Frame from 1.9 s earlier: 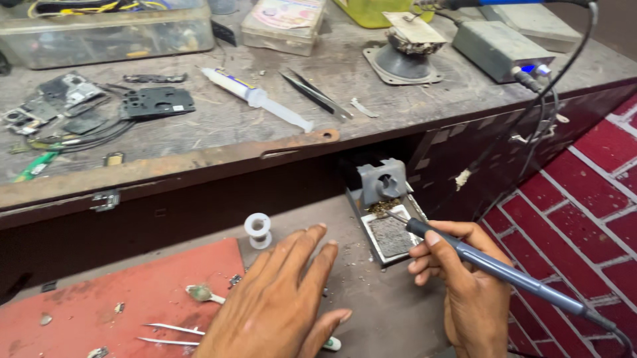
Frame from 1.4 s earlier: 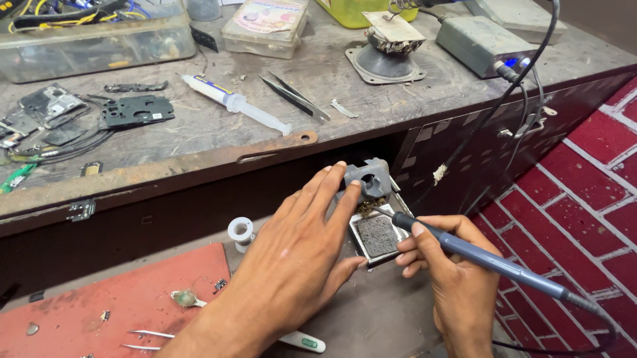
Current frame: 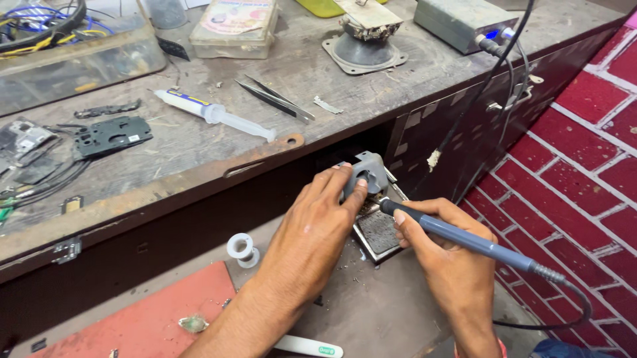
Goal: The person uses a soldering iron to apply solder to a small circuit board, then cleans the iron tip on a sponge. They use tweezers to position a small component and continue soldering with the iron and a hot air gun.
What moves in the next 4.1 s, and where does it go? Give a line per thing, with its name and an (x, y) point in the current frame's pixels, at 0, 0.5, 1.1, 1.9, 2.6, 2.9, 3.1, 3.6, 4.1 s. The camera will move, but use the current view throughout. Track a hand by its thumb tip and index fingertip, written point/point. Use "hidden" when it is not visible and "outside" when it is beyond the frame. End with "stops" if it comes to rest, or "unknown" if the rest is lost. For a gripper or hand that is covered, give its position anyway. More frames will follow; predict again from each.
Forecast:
blue-grey soldering iron: (458, 236) (452, 243) (463, 241) (516, 257) (446, 301) (413, 316) (388, 313) (359, 301) (314, 295)
left hand: (339, 220)/(359, 176) (332, 222)/(362, 178) (328, 227)/(362, 183) (322, 237)/(364, 185) (374, 295)/(410, 266) (362, 310)/(383, 291) (350, 292)/(357, 283) (333, 296)/(327, 295) (237, 340)/(228, 333)
right hand: (400, 214)/(400, 206) (392, 218)/(394, 215) (401, 216)/(400, 217) (469, 231)/(462, 244) (404, 272)/(393, 249) (387, 309)/(369, 267) (377, 331)/(355, 296) (375, 351)/(368, 327) (315, 334)/(305, 283)

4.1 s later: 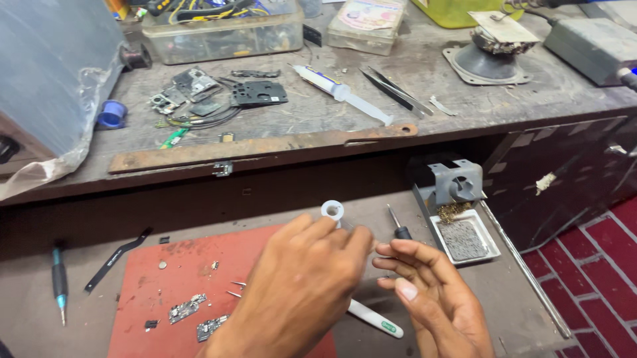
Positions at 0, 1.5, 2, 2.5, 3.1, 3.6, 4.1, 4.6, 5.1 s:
pointed metal tweezers: (237, 289) (283, 302) (291, 291) (264, 278) (268, 288) (233, 309) (220, 320) (210, 323) (222, 317)
left hand: (354, 261)/(351, 252) (132, 287)/(135, 267) (133, 289)/(138, 269) (135, 291)/(139, 269) (117, 323)/(115, 281) (136, 336)/(126, 292) (132, 353)/(132, 306) (139, 344)/(127, 304) (139, 335)/(133, 301)
right hand: (406, 286)/(398, 247) (299, 316)/(303, 294) (312, 302)/(319, 291) (292, 290)/(291, 281) (292, 295)/(293, 276) (254, 312)/(254, 293) (237, 324)/(237, 307) (226, 329)/(224, 313) (238, 321)/(238, 305)

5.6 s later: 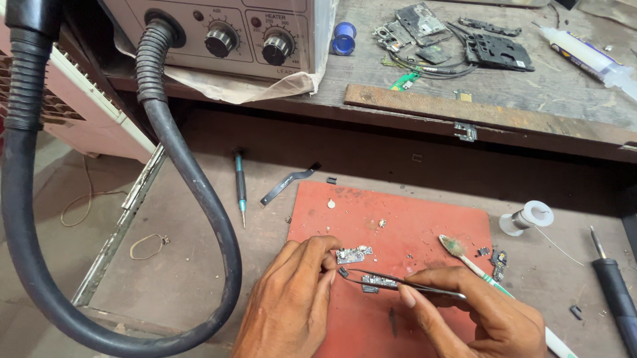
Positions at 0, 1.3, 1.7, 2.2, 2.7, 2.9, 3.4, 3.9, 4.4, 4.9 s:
pointed metal tweezers: (403, 284) (413, 287) (423, 281) (412, 275) (405, 278) (405, 280) (439, 282) (479, 267) (476, 263) (479, 262)
tiny black electronic component: (342, 271) (344, 269) (344, 270) (344, 273) (344, 274) (345, 275) (365, 269) (396, 267) (412, 271) (421, 270)
left hand: (326, 274)/(333, 248) (335, 276)/(341, 250) (333, 277)/(338, 252) (333, 276)/(337, 252) (333, 277)/(338, 251) (333, 278)/(339, 251) (345, 276)/(356, 248) (386, 282)/(399, 256) (405, 278)/(415, 263) (407, 272)/(424, 259)
right hand: (411, 294)/(416, 278) (412, 298)/(417, 278) (408, 290)/(412, 271) (403, 287)/(406, 268) (393, 289)/(397, 272) (393, 289)/(396, 274) (431, 287)/(433, 270) (496, 277)/(488, 258) (501, 265)/(479, 256) (502, 259)/(483, 262)

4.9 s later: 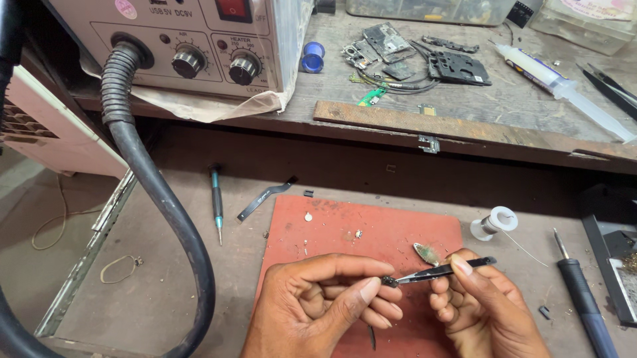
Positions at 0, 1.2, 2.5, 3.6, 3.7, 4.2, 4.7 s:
pointed metal tweezers: (445, 270) (508, 318) (477, 329) (458, 324) (456, 324) (446, 330) (454, 327)
tiny black electronic component: (389, 281) (394, 267) (392, 283) (385, 276) stops
left hand: (370, 285)/(387, 271) (375, 267)/(392, 256) (372, 279)/(388, 263) (368, 280)/(367, 245) (368, 280)/(366, 245) (367, 282)/(364, 245) (371, 282)/(372, 255)
right hand: (466, 266)/(449, 269) (498, 315)/(502, 295) (496, 357)/(484, 322) (499, 338)/(487, 327) (494, 336)/(488, 328) (476, 345)/(481, 337) (491, 345)/(480, 329)

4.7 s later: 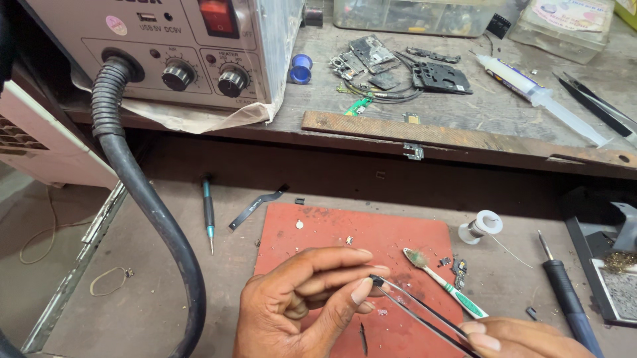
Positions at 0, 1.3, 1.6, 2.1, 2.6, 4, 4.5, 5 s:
pointed metal tweezers: (446, 328) (577, 262) (571, 160) (552, 120) (557, 98) (510, 100) stops
tiny black electronic component: (377, 280) (449, 252) (448, 176) (439, 153) (443, 134) (421, 135) stops
left hand: (360, 284)/(361, 257) (396, 259)/(401, 214) (380, 209)/(391, 173) (369, 161)/(398, 148) (369, 155)/(399, 145) (358, 149)/(391, 144) stops
right hand: (482, 345)/(471, 330) (588, 261)/(565, 238) (571, 165)/(561, 152) (538, 133)/(525, 119) (540, 115)/(532, 103) (503, 107)/(493, 106) (502, 109)/(492, 103) (502, 113)/(491, 106)

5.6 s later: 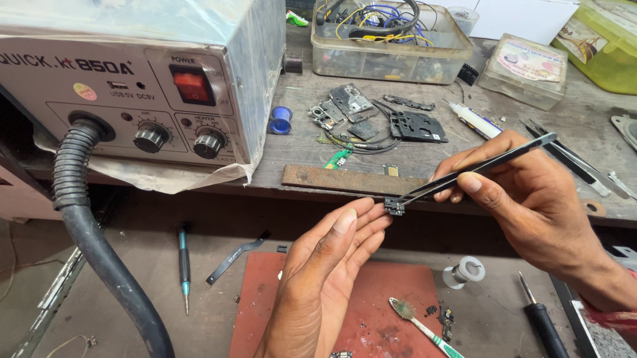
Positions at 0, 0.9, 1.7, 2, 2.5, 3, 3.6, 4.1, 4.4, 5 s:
pointed metal tweezers: (478, 169) (477, 169) (480, 168) (478, 168) (478, 169) (489, 165) outside outside outside (435, 336)
right hand: (471, 179)/(460, 171) (469, 180)/(457, 168) (474, 175)/(462, 168) (472, 176)/(458, 170) (472, 177)/(459, 172) (485, 173)/(474, 164) (547, 354)/(572, 343) outside (409, 356)/(430, 336) (433, 329)/(451, 321)

